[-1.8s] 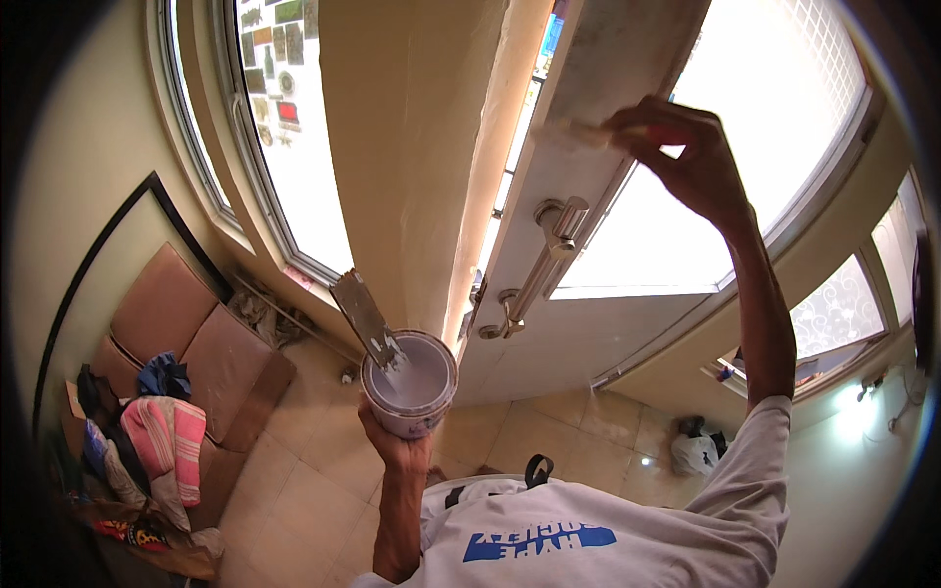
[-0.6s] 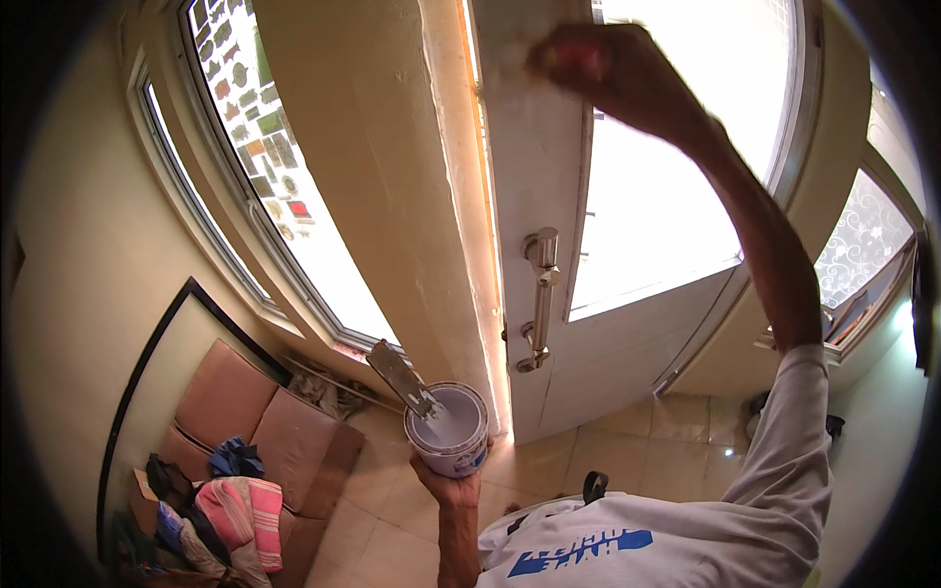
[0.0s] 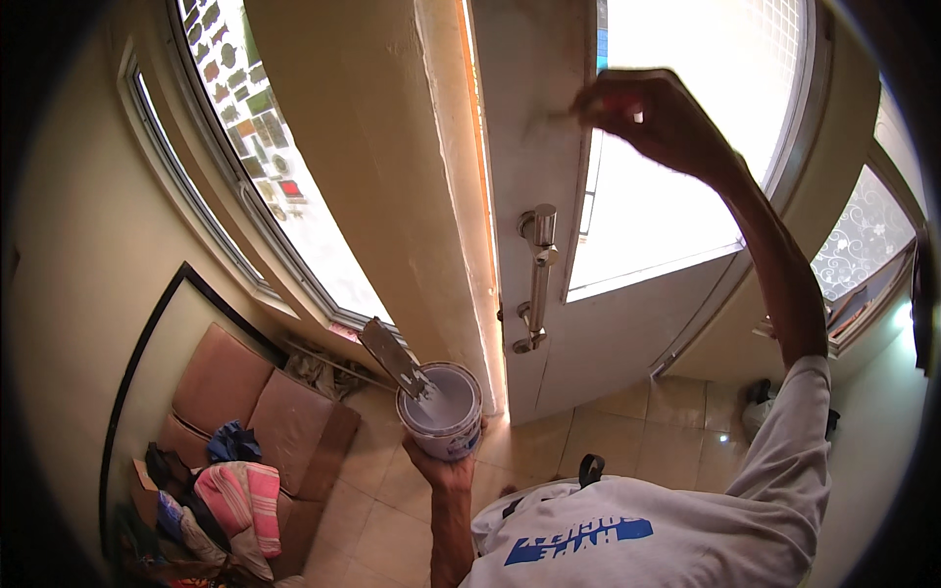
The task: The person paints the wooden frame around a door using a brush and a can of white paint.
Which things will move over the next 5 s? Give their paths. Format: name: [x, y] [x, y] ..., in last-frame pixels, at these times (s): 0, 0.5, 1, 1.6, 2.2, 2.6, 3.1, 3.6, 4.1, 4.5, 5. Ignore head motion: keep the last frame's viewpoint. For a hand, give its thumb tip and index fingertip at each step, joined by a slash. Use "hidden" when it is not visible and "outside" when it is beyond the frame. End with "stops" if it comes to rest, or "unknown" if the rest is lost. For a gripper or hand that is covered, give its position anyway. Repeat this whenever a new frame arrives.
wooden paintbrush with red tip: [591, 113] [604, 63] [557, 158] [592, 125] [572, 146] outside outside outside [555, 32] outside [571, 3]
right hand: [588, 115]/[581, 113] [603, 70]/[595, 63] [557, 147]/[556, 145] [593, 142]/[587, 126] [582, 155]/[571, 143] outside outside outside [545, 49]/[538, 32] outside [619, 11]/outside

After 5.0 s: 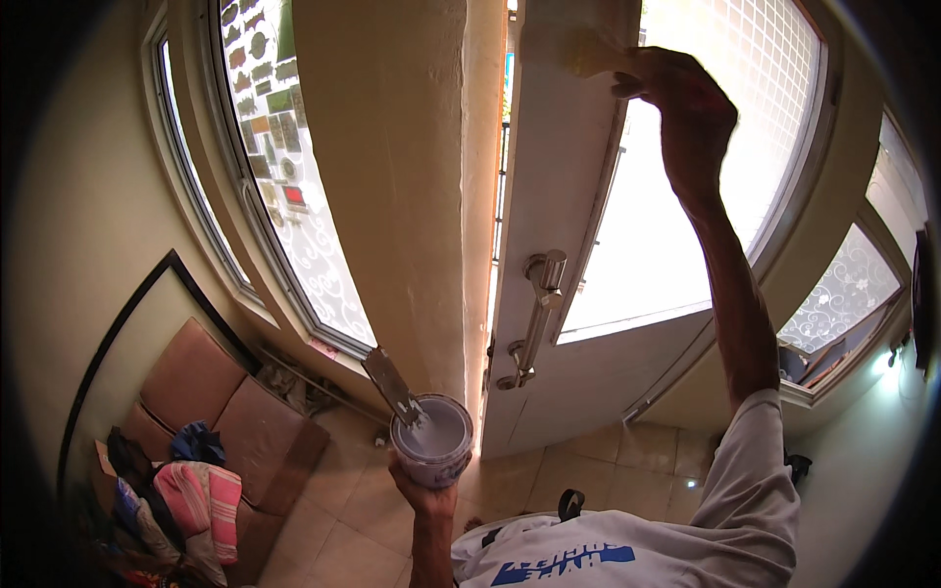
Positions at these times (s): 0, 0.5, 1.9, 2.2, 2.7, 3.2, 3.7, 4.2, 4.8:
can of white paint with stirring stick: [431, 438] [433, 439] [438, 440] [432, 443] [426, 444] [427, 449] [427, 453] [435, 459] [470, 490]
wooden paintbrush with red tip: [609, 57] [634, 13] hidden [565, 190] [634, 63] [605, 252] [623, 200] [665, 290] [596, 461]
left hand: [389, 453]/[413, 427] [389, 454]/[413, 428] [394, 456]/[420, 430] [388, 458]/[413, 431] [386, 459]/[409, 432] [386, 463]/[410, 437] [386, 465]/[411, 440] [390, 469]/[417, 444] [432, 488]/[459, 470]
right hand: [650, 71]/[637, 49] [641, 50]/[636, 18] outside [575, 221]/[567, 201] [640, 98]/[628, 82] [607, 281]/[602, 258] [620, 214]/[613, 205] [675, 307]/[677, 291] [619, 456]/[606, 459]

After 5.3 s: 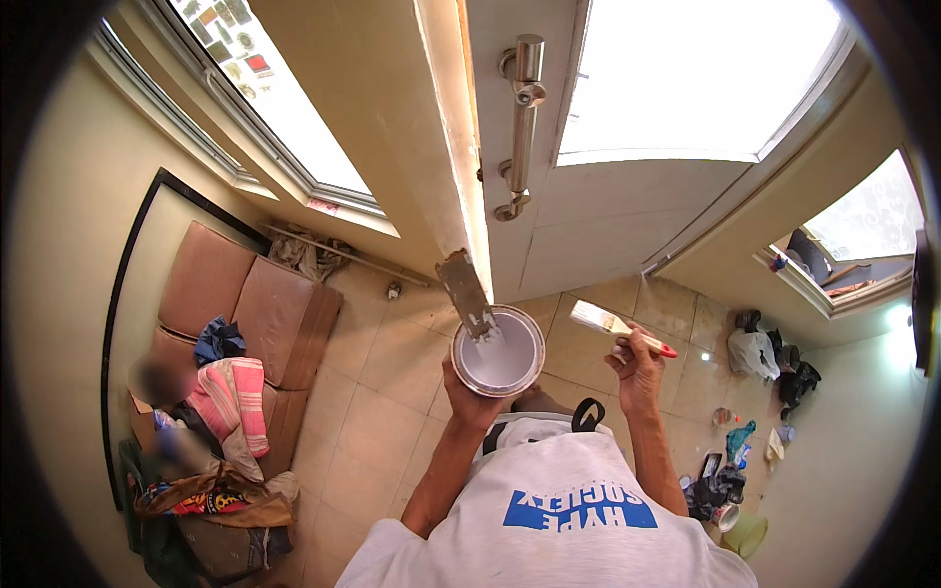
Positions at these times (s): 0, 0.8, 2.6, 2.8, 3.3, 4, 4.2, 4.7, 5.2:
can of white paint with stirring stick: [497, 351] [475, 317] [461, 291] [466, 294] [468, 296] [481, 281] [480, 275] [460, 219] [443, 237]
wooden paintbrush with red tip: [623, 329] [566, 328] [511, 295] [487, 288] [524, 285] [563, 303] [560, 300] [559, 235] outside
left hand: [449, 349]/[483, 327] [421, 297]/[463, 292] [405, 267]/[452, 262] [406, 266]/[455, 260] [408, 269]/[455, 265] [426, 271]/[478, 262] [425, 263]/[478, 252] [396, 203]/[457, 200] [383, 214]/[430, 208]
right hand: [639, 334]/[629, 326] [562, 326]/[581, 312] [500, 290]/[514, 281] [473, 287]/[487, 278] [526, 278]/[540, 272] [576, 334]/[588, 306] [562, 338]/[584, 312] [530, 262]/[567, 250] outside

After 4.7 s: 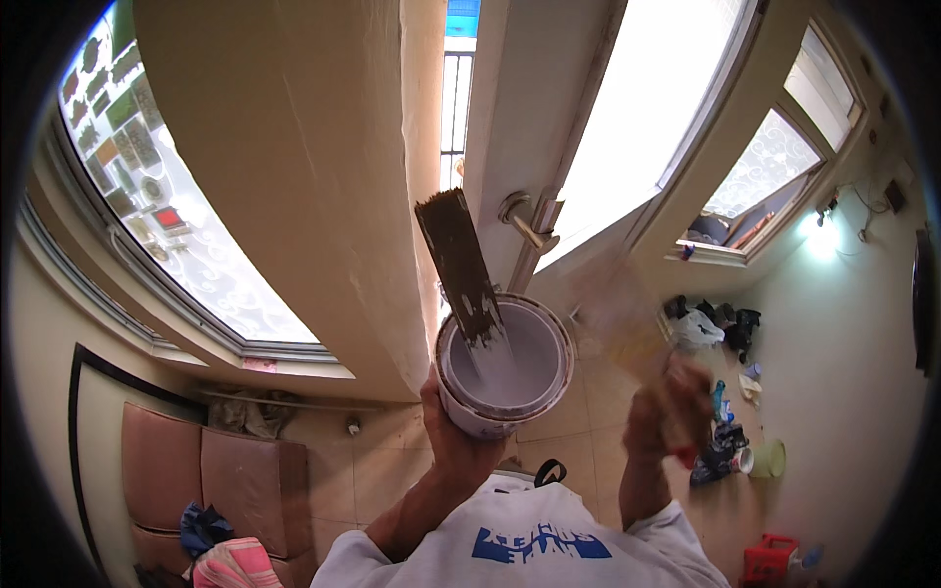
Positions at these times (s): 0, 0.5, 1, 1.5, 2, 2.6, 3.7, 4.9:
can of white paint with stirring stick: [503, 363] [470, 379] [470, 383] [473, 383] [475, 383] [471, 395] [463, 396] [462, 387]
wooden paintbrush with red tip: [650, 360] [670, 125] [676, 102] [674, 142] [661, 171] [628, 217] [642, 222] outside
left hand: [436, 369]/[486, 345] [399, 377]/[440, 355] [404, 376]/[444, 357] [407, 376]/[449, 355] [409, 379]/[449, 357] [407, 387]/[446, 369] [402, 384]/[446, 365] [406, 381]/[439, 361]
right hand: [631, 385]/[666, 370] [658, 139]/[657, 95] [657, 113]/[659, 77] [662, 159]/[667, 127] [652, 178]/[649, 145] [625, 234]/[620, 199] [642, 230]/[648, 201] outside

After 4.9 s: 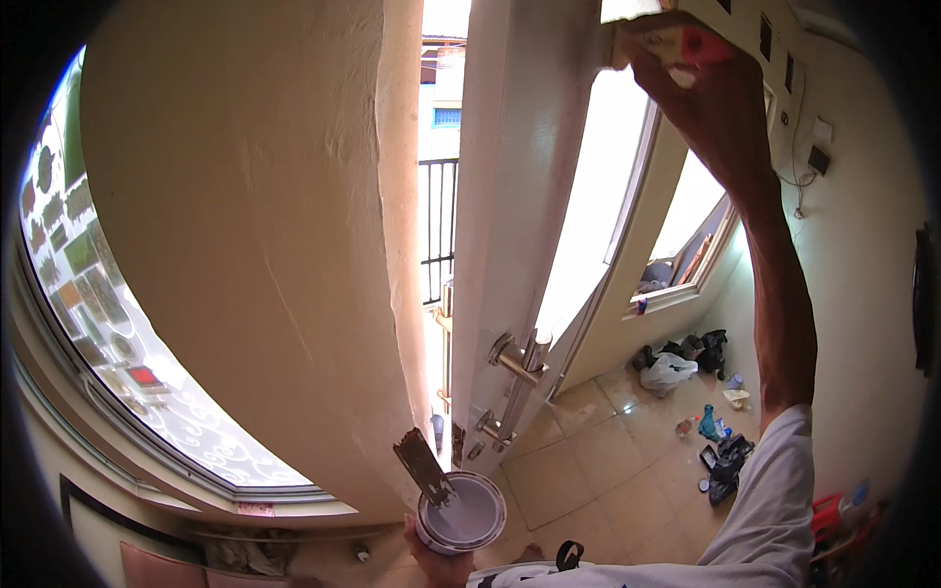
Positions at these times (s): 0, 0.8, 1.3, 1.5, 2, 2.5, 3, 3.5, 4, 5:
can of white paint with stirring stick: [460, 513] [456, 511] [465, 506] [464, 506] [457, 511] [465, 514] [458, 513] [450, 512] [453, 518] [572, 534]
wooden paintbrush with red tip: [651, 46] outside [674, 12] outside [668, 8] [659, 15] outside [691, 119] [697, 278] [622, 283]
right hand: [629, 55]/[631, 32] outside [638, 23]/[654, 20] outside [673, 16]/[670, 6] [643, 26]/[638, 1] outside outside [690, 289]/[687, 260] [634, 298]/[621, 276]

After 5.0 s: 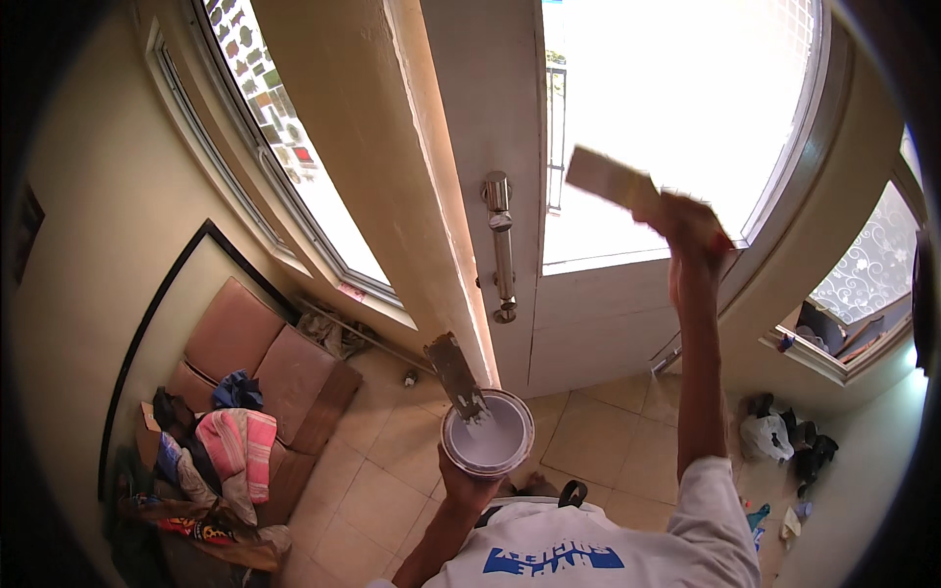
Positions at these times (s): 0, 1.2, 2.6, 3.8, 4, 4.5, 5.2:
can of white paint with stirring stick: [487, 434] [456, 430] [544, 452] [578, 413] [579, 412] [563, 409] [541, 406]
wooden paintbrush with red tip: [651, 200] [622, 174] [634, 320] [633, 370] [631, 375] [619, 358] [607, 370]
left hand: [441, 430]/[478, 410] [420, 431]/[455, 409] [510, 465]/[523, 435] [524, 437]/[545, 405] [525, 434]/[546, 402] [514, 433]/[535, 403] [492, 424]/[514, 397]
right hand: [655, 220]/[661, 197] [613, 180]/[610, 165] [640, 322]/[638, 310] [636, 389]/[624, 382] [636, 389]/[623, 379] [634, 340]/[623, 341] [633, 353]/[615, 358]

